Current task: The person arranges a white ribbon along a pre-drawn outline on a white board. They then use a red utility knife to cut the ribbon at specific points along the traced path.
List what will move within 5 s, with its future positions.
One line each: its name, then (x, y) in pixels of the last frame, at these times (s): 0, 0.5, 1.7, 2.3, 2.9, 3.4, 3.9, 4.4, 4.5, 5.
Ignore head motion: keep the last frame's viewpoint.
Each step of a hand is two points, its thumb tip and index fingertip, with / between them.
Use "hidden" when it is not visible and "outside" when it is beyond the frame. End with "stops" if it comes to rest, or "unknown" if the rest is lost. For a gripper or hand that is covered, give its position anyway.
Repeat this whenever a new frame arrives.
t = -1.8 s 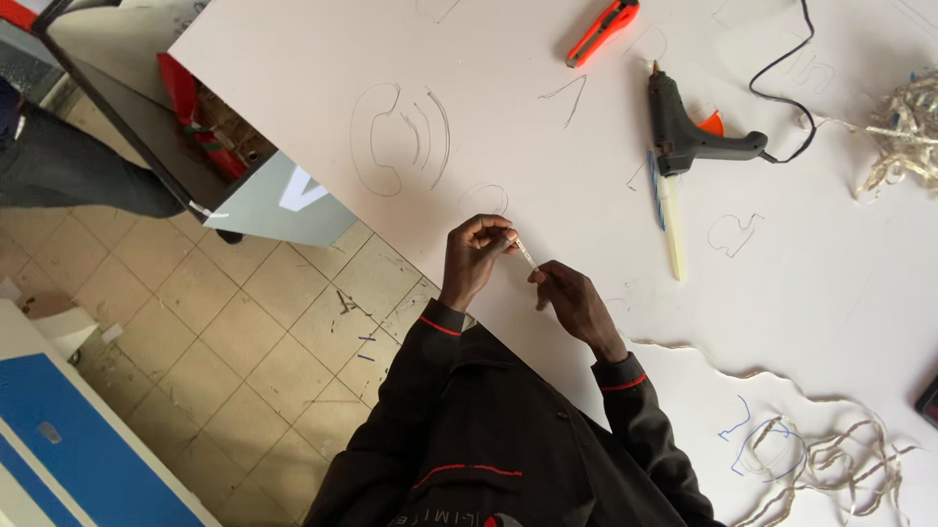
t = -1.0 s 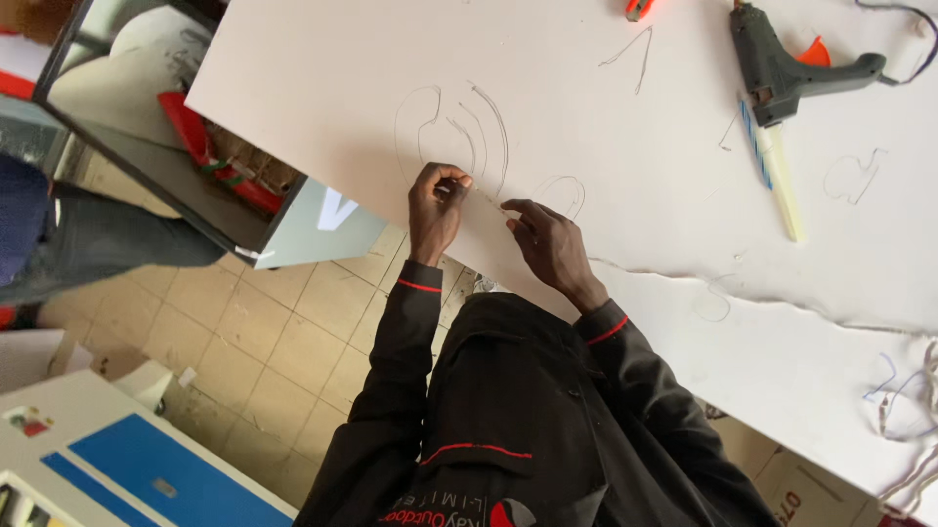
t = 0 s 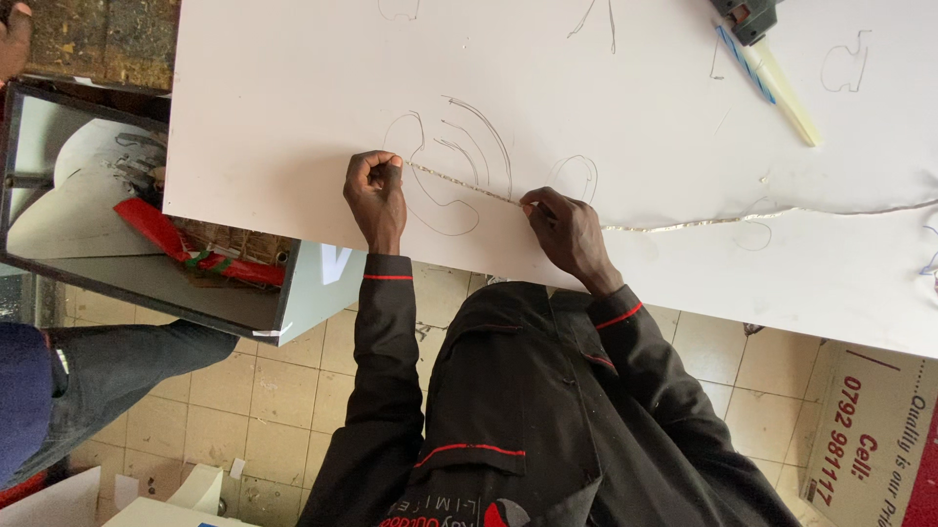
long white ribbon strip: (689, 224) (698, 203) (631, 214) (620, 219) (611, 220) (616, 221) (604, 221) (616, 226) (612, 227) (606, 236)
left hand: (393, 161)/(392, 159) (405, 157)/(405, 156) (383, 132)/(388, 136) (370, 130)/(375, 135) (369, 131)/(373, 135) (367, 132)/(372, 135) (365, 136)/(368, 138) (401, 174)/(376, 130) (405, 179)/(377, 128) (409, 182)/(376, 127)
right hand: (533, 210)/(524, 204) (610, 177)/(614, 156) (436, 207)/(421, 185) (414, 214)/(396, 196) (415, 216)/(395, 195) (414, 215)/(397, 194) (413, 217)/(396, 191) (416, 229)/(399, 193) (415, 231)/(398, 193) (430, 250)/(410, 219)

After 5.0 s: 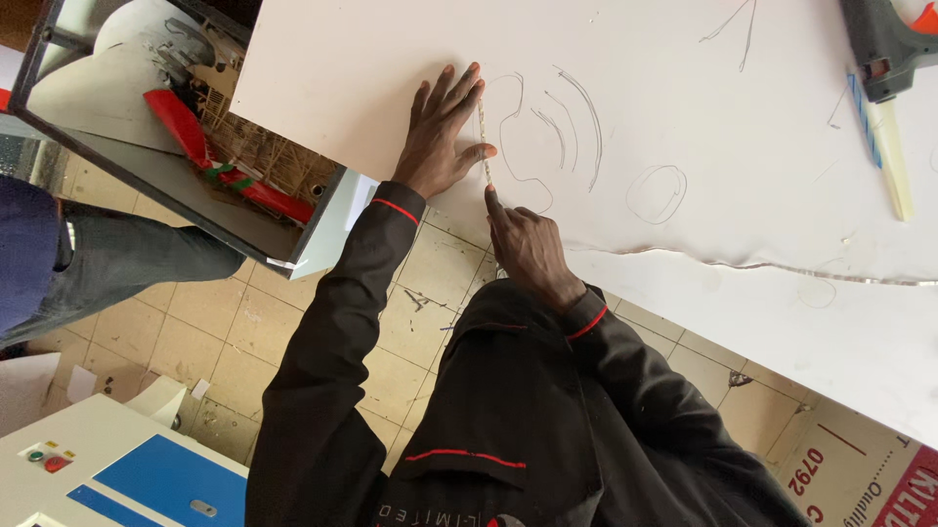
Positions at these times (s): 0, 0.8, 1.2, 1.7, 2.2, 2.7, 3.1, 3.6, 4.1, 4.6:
left hand: (495, 148)/(483, 81) (478, 108)/(482, 78) (463, 92)/(482, 78) (463, 85)/(476, 83) (467, 89)/(487, 88) (472, 80)/(476, 80) (464, 83)/(477, 83) (487, 140)/(479, 88) (490, 173)/(481, 100) (495, 176)/(492, 142)
right hand: (495, 223)/(487, 187) (495, 218)/(497, 185) (496, 221)/(496, 185) (500, 218)/(501, 176) (498, 218)/(497, 176) (501, 219)/(497, 172) (499, 221)/(493, 185) (497, 222)/(491, 185) (502, 230)/(502, 204) (531, 208)/(534, 205)

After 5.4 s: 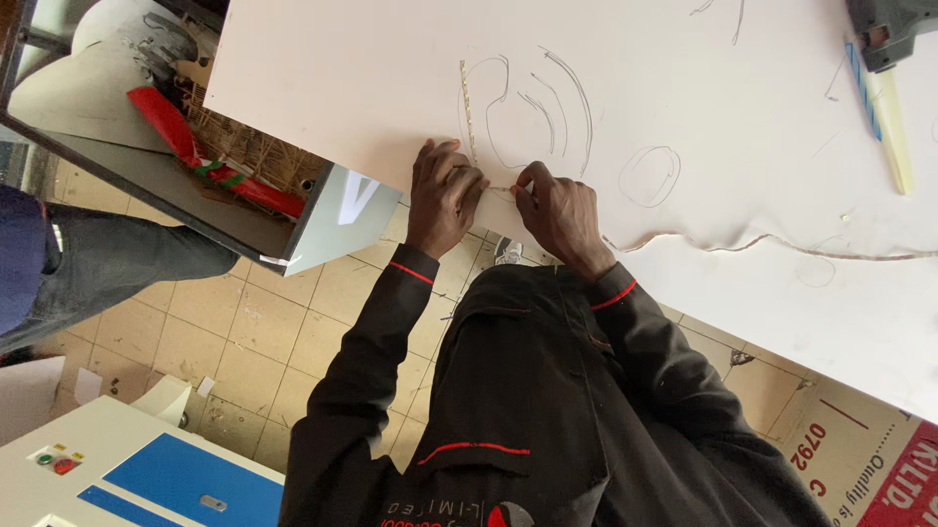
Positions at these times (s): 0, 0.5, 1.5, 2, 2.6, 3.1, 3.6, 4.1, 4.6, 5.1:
long white ribbon strip: (684, 239) (692, 251) (761, 252) (772, 251) (771, 250) (777, 252) (737, 259) (718, 216) (713, 207) (730, 181)
left hand: (488, 178)/(480, 182) (492, 178)/(484, 178) (490, 200)/(507, 192) (528, 237)/(509, 193) (508, 217)/(517, 189) (496, 218)/(526, 188) (501, 225)/(532, 201) (539, 214)/(531, 199) (541, 192)/(530, 198) (538, 192)/(557, 182)
right hand: (522, 191)/(527, 186) (532, 196)/(523, 198) (547, 208)/(524, 199) (554, 207)/(524, 200) (557, 210)/(522, 197) (555, 205)/(545, 187) (570, 198)/(565, 197) (562, 183)/(560, 185) (585, 162)/(578, 161) (605, 142)/(596, 137)

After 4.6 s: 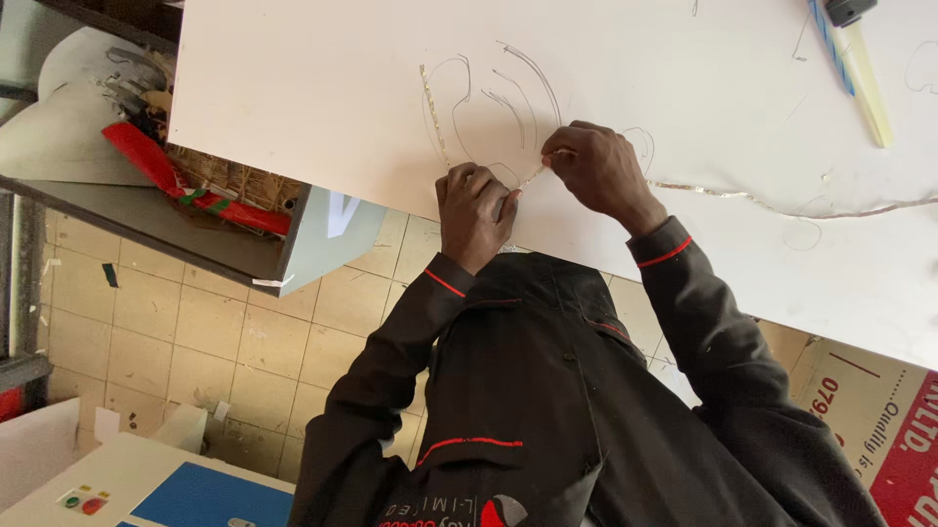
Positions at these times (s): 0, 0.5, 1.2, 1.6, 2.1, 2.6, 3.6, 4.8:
long white ribbon strip: (689, 187) (703, 159) (712, 162) (713, 157) (741, 137) (759, 137) (785, 158) (816, 165)
left hand: (517, 190)/(507, 198) (515, 191)/(531, 179) (526, 185)/(530, 174) (525, 185)/(543, 165) (540, 168)/(541, 165) (546, 164)/(545, 161) (555, 154)/(556, 153) (593, 87)/(583, 89)
right hand: (558, 156)/(550, 155) (575, 134)/(565, 130) (574, 135)/(569, 131) (573, 135)/(570, 131) (593, 118)/(592, 114) (584, 108)/(590, 101) (584, 125)/(572, 125) (592, 156)/(573, 124)

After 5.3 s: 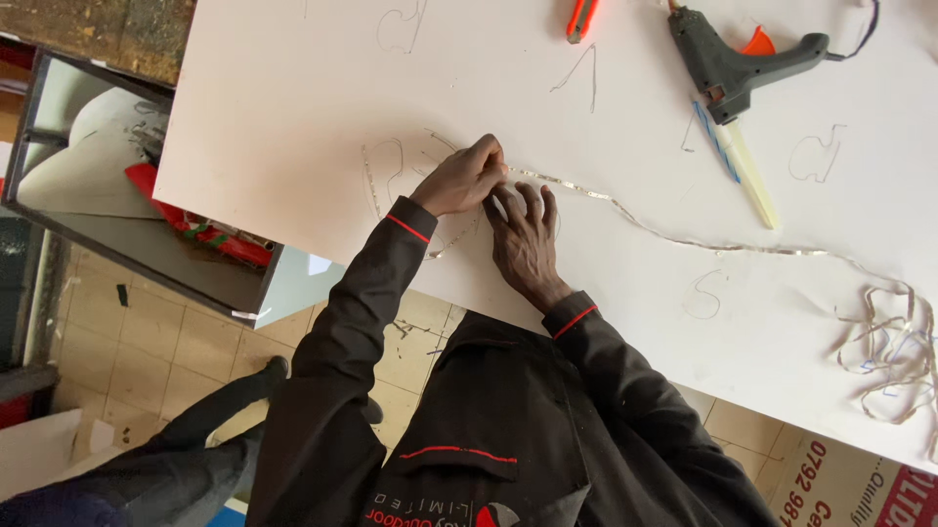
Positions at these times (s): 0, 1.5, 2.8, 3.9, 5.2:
long white ribbon strip: (703, 244) (607, 211) (590, 202) (579, 191) (436, 110)
left hand: (499, 165)/(501, 165) (435, 137)/(435, 104) (428, 127)/(420, 93) (431, 117)/(434, 78) (285, 76)/(271, 54)
right hand: (504, 227)/(486, 201) (499, 214)/(471, 176) (481, 209)/(461, 172) (463, 187)/(431, 141) (454, 177)/(433, 144)

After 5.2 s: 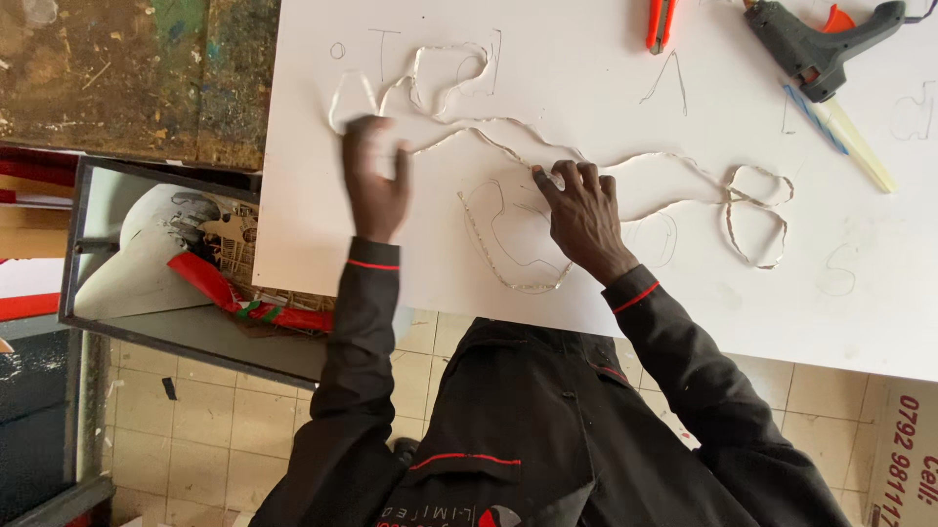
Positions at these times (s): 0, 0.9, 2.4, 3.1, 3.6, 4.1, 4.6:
left hand: (400, 141)/(390, 122) (502, 177)/(509, 174) (464, 191)/(459, 191) (464, 200)/(457, 183) (464, 202)/(459, 185) (466, 199)/(460, 189) (455, 208)/(456, 205)
right hand: (562, 206)/(537, 178) (544, 188)/(532, 173) (534, 179)/(522, 175) (539, 193)/(519, 176) (528, 203)/(495, 192) (513, 213)/(485, 198) (508, 215)/(489, 186)

